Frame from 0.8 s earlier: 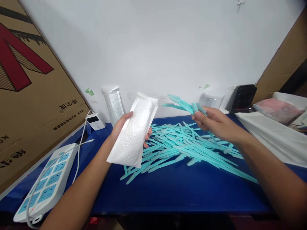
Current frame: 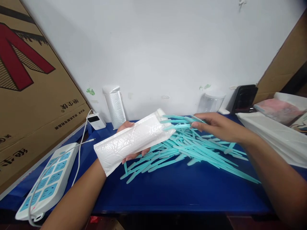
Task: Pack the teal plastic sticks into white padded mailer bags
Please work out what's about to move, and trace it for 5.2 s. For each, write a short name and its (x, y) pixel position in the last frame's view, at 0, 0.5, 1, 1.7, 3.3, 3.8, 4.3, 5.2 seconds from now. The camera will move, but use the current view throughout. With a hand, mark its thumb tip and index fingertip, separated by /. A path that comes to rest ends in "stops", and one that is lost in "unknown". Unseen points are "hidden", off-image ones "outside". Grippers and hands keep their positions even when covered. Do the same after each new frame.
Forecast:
white padded mailer bag: (133, 140) (133, 141) (134, 140) (134, 141) (136, 139) (136, 140) (136, 140) (140, 144)
bunch of teal plastic sticks: (186, 122) (191, 117) (194, 108) (187, 125) (224, 110) (216, 116) (204, 116) (186, 128)
left hand: (135, 125)/(150, 145) (133, 124)/(152, 145) (132, 124)/(152, 145) (134, 125)/(154, 144) (136, 125)/(156, 143) (136, 126)/(158, 141) (136, 126)/(157, 142) (142, 130)/(160, 149)
right hand: (192, 128)/(197, 132) (194, 122)/(195, 126) (194, 115)/(196, 119) (191, 127)/(200, 134) (210, 107)/(212, 103) (206, 112)/(206, 110) (199, 111)/(196, 116) (188, 122)/(187, 129)

